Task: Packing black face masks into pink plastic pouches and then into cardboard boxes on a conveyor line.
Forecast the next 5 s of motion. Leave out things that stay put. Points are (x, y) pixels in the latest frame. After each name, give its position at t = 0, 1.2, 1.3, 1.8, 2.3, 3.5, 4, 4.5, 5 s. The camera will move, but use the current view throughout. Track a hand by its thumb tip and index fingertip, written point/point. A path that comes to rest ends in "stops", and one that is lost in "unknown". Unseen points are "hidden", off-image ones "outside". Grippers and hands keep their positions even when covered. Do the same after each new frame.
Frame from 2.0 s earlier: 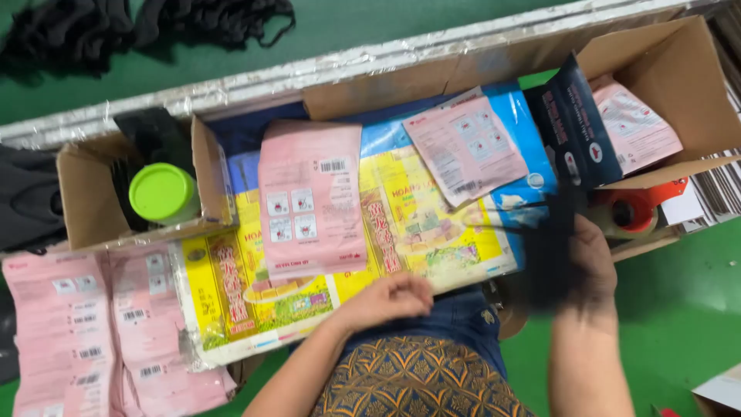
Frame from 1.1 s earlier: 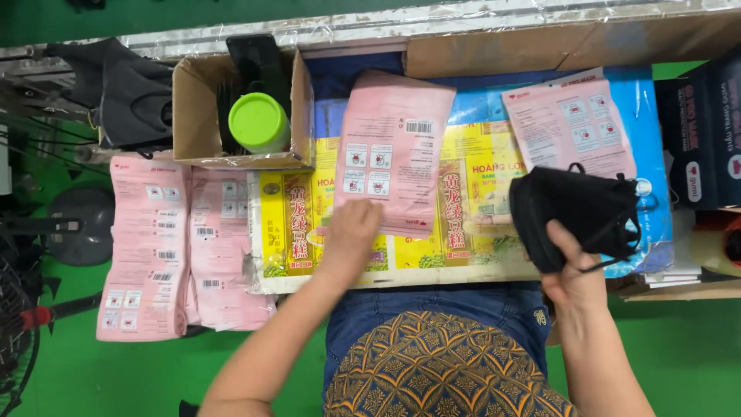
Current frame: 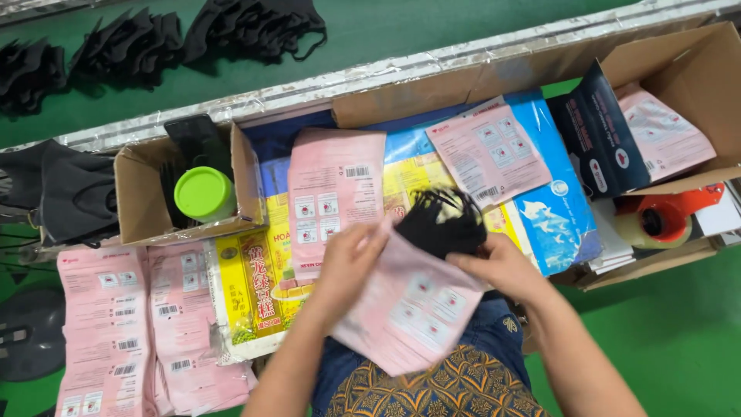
bunch of black masks: (255, 28) (255, 28) (255, 28) outside (521, 162) (525, 302) (434, 301) (488, 263) (444, 294)
pink plastic pouch: (405, 301) (462, 246) (488, 188) (537, 167) stops
left hand: (375, 237)/(372, 226) (410, 227)/(408, 227) (397, 178)/(400, 186) (454, 29)/outside (457, 189)/(477, 173) (437, 330)/(445, 315) (418, 288)/(421, 254) (318, 290)/(321, 276) (326, 263)/(322, 262)
right hand: (453, 262)/(446, 254) (479, 205)/(474, 194) (504, 165)/(492, 150) (495, 230)/(498, 220) (499, 228)/(539, 177) (533, 253)/(530, 229) (447, 286)/(450, 260) (490, 249)/(485, 232) (434, 275)/(434, 252)

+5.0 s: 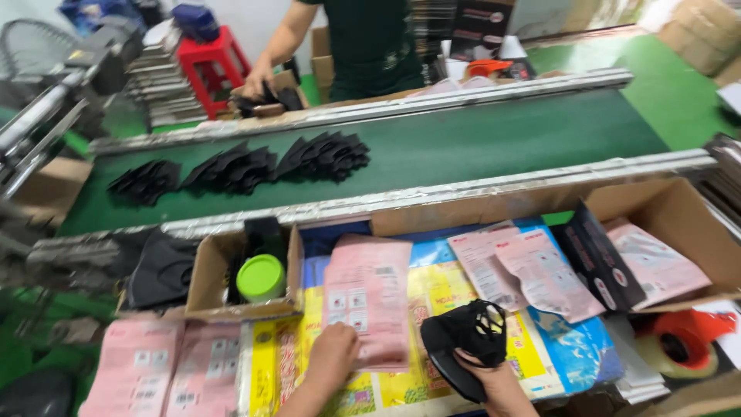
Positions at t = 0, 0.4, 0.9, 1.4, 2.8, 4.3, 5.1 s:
bunch of black masks: (324, 156) (324, 156) (324, 156) (324, 156) (324, 156) (475, 367) (651, 406)
pink plastic pouch: (367, 301) (388, 303) (427, 364) (433, 351) (440, 333) (519, 264) (519, 264)
left hand: (356, 342)/(352, 341) (400, 318)/(403, 286) (416, 328)/(414, 321) (429, 342)/(432, 326) (398, 295)/(403, 291) (453, 378)/(440, 294) outside/(462, 366)
right hand: (457, 358)/(456, 337) (451, 344)/(448, 332) (486, 365)/(482, 356) (467, 354)/(470, 324) (479, 339)/(498, 295) (506, 381)/(499, 339) (595, 358)/(566, 338)

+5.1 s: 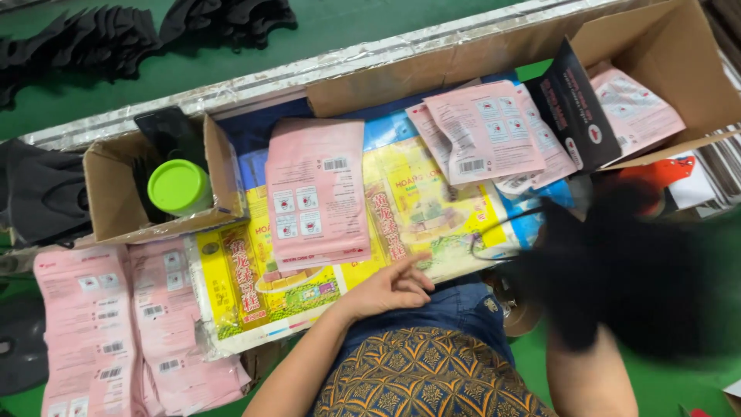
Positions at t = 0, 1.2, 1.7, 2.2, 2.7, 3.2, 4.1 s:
bunch of black masks: (602, 272) (420, 263) (397, 245) (436, 226) hidden hidden hidden
pink plastic pouch: (317, 192) (317, 192) (313, 192) (374, 227) (445, 295) (421, 266) (441, 225)
left hand: (419, 300)/(423, 251) (362, 283)/(369, 249) (315, 242)/(309, 244) (401, 259)/(394, 265) (431, 271)/(428, 267) (413, 253)/(412, 246) (409, 209)/(408, 211)
right hand: (563, 242)/(534, 222) (449, 289)/(443, 275) (399, 262)/(393, 244) (408, 249)/(414, 230) (444, 293)/(442, 282) (428, 251)/(426, 245) (486, 207)/(481, 201)

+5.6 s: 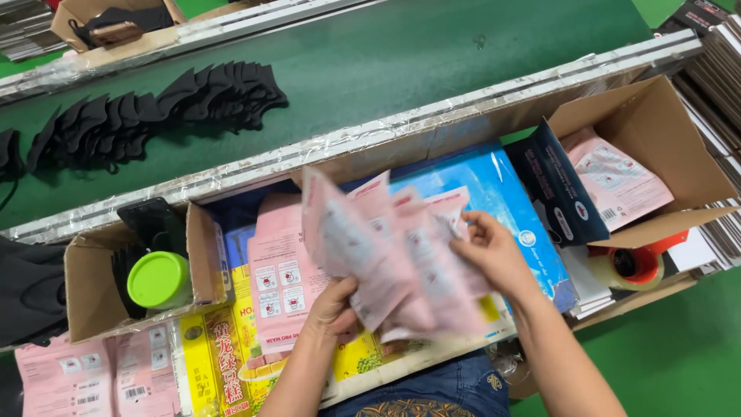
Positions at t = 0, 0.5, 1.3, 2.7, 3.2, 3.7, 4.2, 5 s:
bunch of black masks: (222, 95) (222, 95) (222, 95) (355, 68) (457, 194) (435, 306) (580, 359) (411, 374)
pink plastic pouch: (454, 257) (421, 226) (486, 233) hidden hidden hidden hidden hidden
pink plastic pouch: (423, 264) (422, 243) (518, 244) hidden hidden hidden hidden hidden
pink plastic pouch: (388, 249) (422, 257) (561, 240) hidden hidden hidden hidden hidden
pink plastic pouch: (353, 249) (435, 286) (590, 292) hidden hidden hidden hidden hidden
left hand: (353, 278)/(369, 258) (413, 288)/(375, 227) (426, 306)/(436, 270) (365, 116)/(328, 36) (423, 194)/(441, 186) (409, 337)/(405, 280) (415, 390)/(422, 347) (377, 402)/(376, 359)
right hand: (454, 249)/(458, 220) (441, 308)/(462, 238) (656, 232)/(670, 195) (517, 279)/(515, 247) (485, 271)/(519, 219) (432, 330)/(452, 282) (556, 319)/(527, 295) (413, 396)/(410, 373)

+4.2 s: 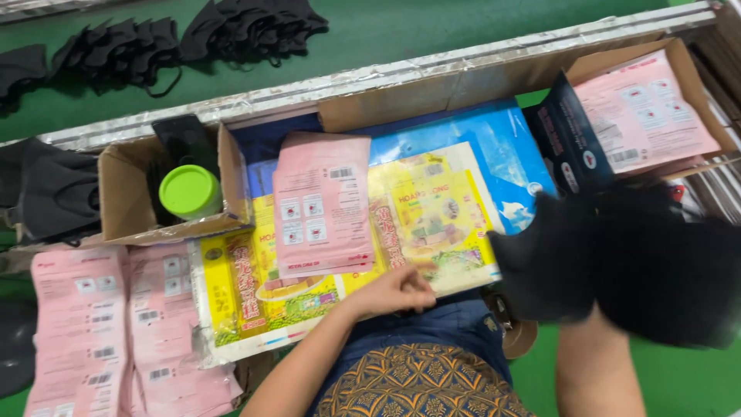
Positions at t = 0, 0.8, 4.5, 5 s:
bunch of black masks: (591, 264) (421, 295) (416, 265) (418, 266)
pink plastic pouch: (323, 204) (323, 204) (369, 295) (373, 298)
left hand: (430, 300)/(436, 268) (395, 308)/(396, 271) unknown
right hand: (578, 217)/(550, 202) (424, 313)/(421, 294) (431, 297)/(423, 263) (435, 299)/(429, 272)

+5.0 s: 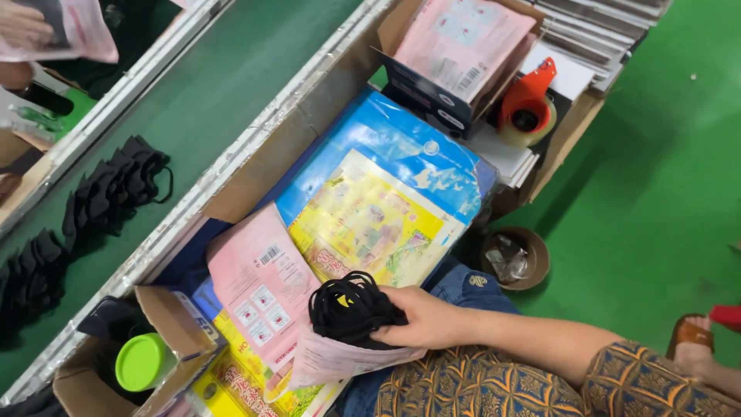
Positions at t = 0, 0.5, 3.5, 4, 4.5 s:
bunch of black masks: (353, 310) (372, 246) hidden hidden hidden
pink plastic pouch: (342, 359) (333, 298) hidden hidden (433, 271)
right hand: (374, 338)/(358, 315) (384, 285)/(374, 257) unknown

